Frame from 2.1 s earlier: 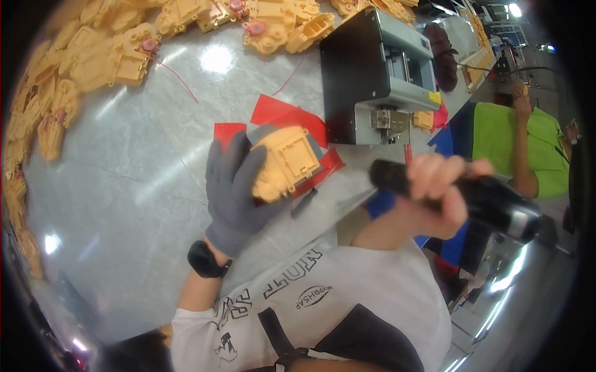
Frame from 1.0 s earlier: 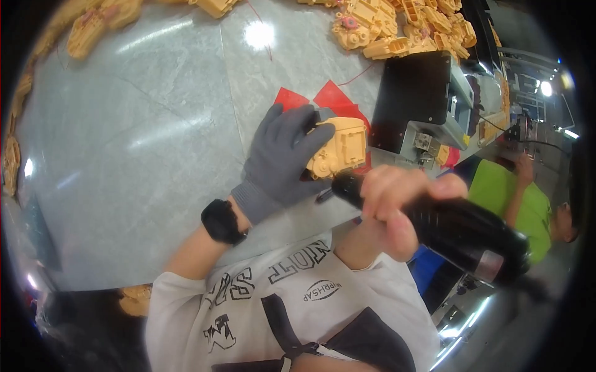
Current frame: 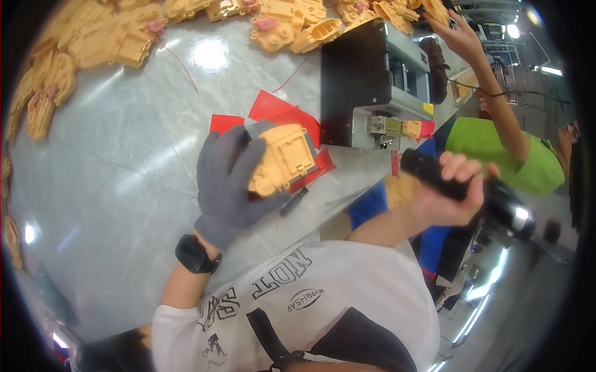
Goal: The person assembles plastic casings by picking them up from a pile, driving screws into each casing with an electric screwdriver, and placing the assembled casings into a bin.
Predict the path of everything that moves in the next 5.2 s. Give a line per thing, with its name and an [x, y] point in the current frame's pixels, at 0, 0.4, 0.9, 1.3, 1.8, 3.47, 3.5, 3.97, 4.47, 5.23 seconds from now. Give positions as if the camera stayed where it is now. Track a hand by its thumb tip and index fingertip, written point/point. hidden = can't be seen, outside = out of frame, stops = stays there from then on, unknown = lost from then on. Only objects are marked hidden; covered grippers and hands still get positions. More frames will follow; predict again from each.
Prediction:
black electric screwdriver: [470, 188] [457, 185] [410, 149] [380, 101] [352, 115] [429, 108] [430, 108] [434, 227] [399, 170] [396, 164]
yellow plastic casing: [281, 160] [281, 156] [278, 158] [277, 158] [277, 160] hidden hidden [304, 201] [155, 332] hidden
yellow plastic casing: [317, 35] [317, 35] [317, 35] [317, 35] [317, 35] [317, 35] [317, 35] [317, 35] [317, 35] [308, 15]
left hand: [281, 190]/[263, 143] [275, 183]/[259, 137] [282, 185]/[247, 135] [285, 185]/[246, 132] [283, 185]/[247, 137] [493, 184]/[469, 118] [484, 191]/[460, 107] [283, 213]/[281, 202] [167, 340]/[161, 332] [319, 32]/[315, 4]
right hand: [480, 184]/[492, 160] [446, 172]/[463, 147] [353, 131]/[391, 54] [295, 94]/[342, 36] [287, 114]/[344, 60] [402, 107]/[393, 53] [406, 109]/[398, 56] [457, 262]/[466, 188] [415, 183]/[411, 132] [362, 149]/[389, 137]

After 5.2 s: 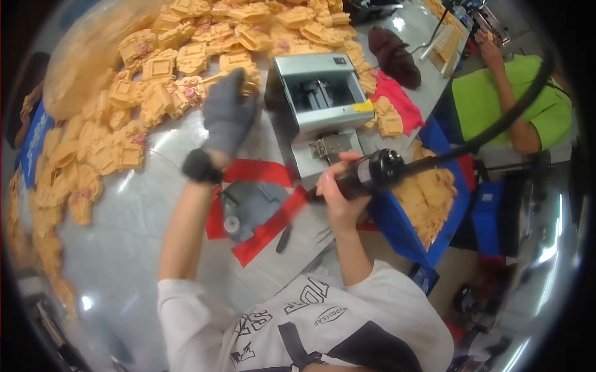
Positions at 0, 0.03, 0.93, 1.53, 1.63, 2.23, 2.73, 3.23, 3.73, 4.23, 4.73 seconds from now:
black electric screwdriver: [359, 177] [364, 179] [362, 174] [366, 177] [371, 177] [361, 176] [359, 168] [364, 172] [372, 169] [362, 171] [362, 178]
yellow plastic casing: [240, 82] [242, 83] [229, 210] [261, 204] [261, 209] [266, 201] [261, 206] [259, 206] [265, 196] [258, 204] [260, 198]
left hand: [254, 92]/[238, 72] [247, 96]/[231, 72] [277, 211]/[270, 183] [261, 231]/[248, 196] [257, 233]/[247, 200] [266, 222]/[258, 187] [272, 227]/[256, 180] [276, 224]/[249, 182] [278, 214]/[254, 176] [275, 230]/[239, 181] [276, 206]/[249, 174]
right hand: [319, 176]/[342, 154] [323, 178]/[345, 156] [336, 174]/[352, 147] [344, 174]/[360, 148] [344, 175]/[362, 148] [334, 174]/[354, 151] [325, 170]/[345, 150] [333, 172]/[353, 151] [344, 168]/[362, 145] [326, 171]/[346, 150] [330, 177]/[350, 156]

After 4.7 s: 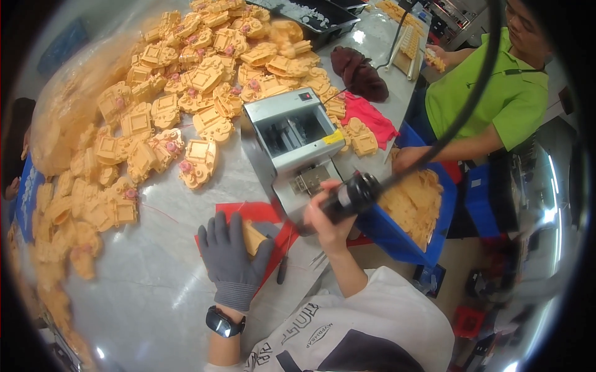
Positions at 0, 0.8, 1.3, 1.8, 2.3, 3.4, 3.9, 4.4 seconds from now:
black electric screwdriver: [340, 203] [387, 208] [309, 255] [300, 258] [277, 253] [328, 273] [277, 296] [267, 305]
left hand: [266, 242]/[235, 218] [256, 266]/[224, 243] [258, 268]/[227, 239] [260, 268]/[227, 240] [260, 268]/[227, 239] [258, 271]/[227, 244] [259, 269]/[232, 243] [257, 271]/[228, 245]
right hand: [310, 208]/[325, 184] [356, 211]/[371, 174] [286, 269]/[290, 220] [276, 267]/[288, 227] [263, 263]/[271, 232] [320, 289]/[330, 249] [256, 307]/[247, 282] [241, 305]/[230, 289]

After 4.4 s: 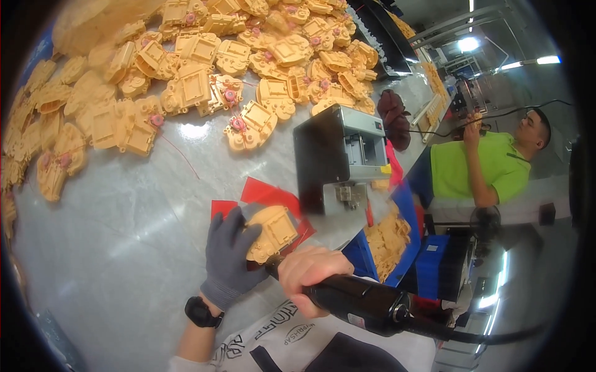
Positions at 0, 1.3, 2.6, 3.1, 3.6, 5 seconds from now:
black electric screwdriver: [340, 296] [409, 254] [348, 226] [336, 233] [349, 211] [379, 238]
left hand: [267, 261]/[258, 227] [273, 261]/[251, 225] [270, 253]/[246, 215] [269, 254]/[246, 221] [267, 251]/[241, 218] [104, 201]/[95, 188]
right hand: [291, 295]/[309, 277] [391, 252]/[411, 228] [303, 225]/[334, 183] [269, 234]/[299, 206] [305, 213]/[330, 189] [358, 228]/[377, 217]

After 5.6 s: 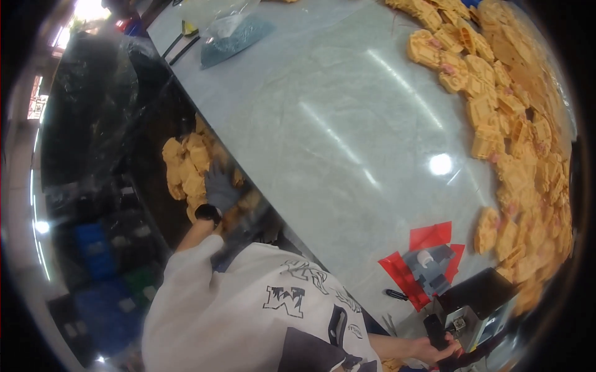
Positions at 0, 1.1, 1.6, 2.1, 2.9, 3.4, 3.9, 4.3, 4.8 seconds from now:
black electric screwdriver: [438, 337] [444, 348] [437, 348] [435, 350] [437, 350] [425, 357] [416, 366] [416, 361] [418, 360]
yellow casing with pink gear: [425, 48] [425, 48] [425, 48] [425, 48] [425, 48] [425, 48] [410, 132] [437, 148] [437, 148]
left hand: [247, 182]/[230, 157] [214, 171]/[202, 152] [236, 178]/[226, 161] [184, 164]/[177, 162] [209, 171]/[207, 167] [411, 81]/[420, 43] [397, 152]/[415, 120] [468, 249]/[505, 228] [482, 235]/[503, 234]
right hand: [457, 344]/[459, 345] [463, 344]/[468, 345] [454, 346]/[460, 343] [452, 346]/[460, 345] [452, 347]/[459, 347] [435, 349]/[444, 354] [426, 355]/[432, 362] [424, 347]/[432, 357] [427, 345]/[432, 355]

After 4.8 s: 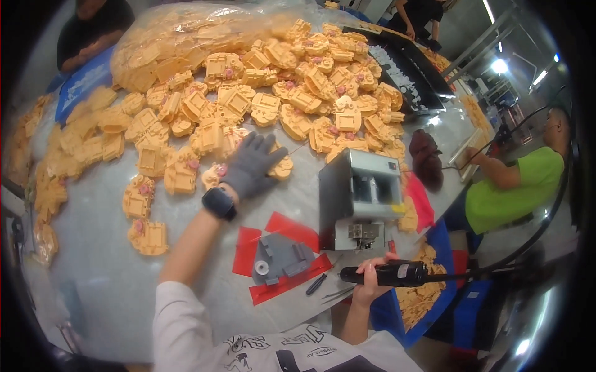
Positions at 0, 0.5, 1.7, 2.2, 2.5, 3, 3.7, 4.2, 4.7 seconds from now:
black electric screwdriver: [386, 273] [382, 260] hidden hidden hidden [464, 267] [466, 263] stops
yellow casing with pink gear: [274, 165] [162, 156] hidden hidden hidden hidden hidden hidden hidden
yellow plastic casing: [407, 216] [407, 216] [407, 216] [402, 222] [404, 217] [395, 209] [395, 193] [411, 209] hidden
yellow casing with pink gear: hidden hidden [421, 171] [421, 171] [421, 171] [421, 171] [409, 164] [401, 168] [393, 171]
left hand: [276, 177]/[284, 149] [160, 180]/[159, 155] [420, 173]/[424, 167] [381, 217]/[408, 223] [386, 213]/[408, 214] [383, 202]/[393, 196] [389, 178]/[393, 180] [420, 193]/[423, 186] [370, 203]/[375, 200]
right hand: [369, 265]/[389, 253] [361, 251]/[383, 237] [495, 273]/[491, 282] [494, 274]/[494, 280] [493, 273]/[495, 279] [488, 272]/[482, 279] [493, 272]/[492, 276] stops

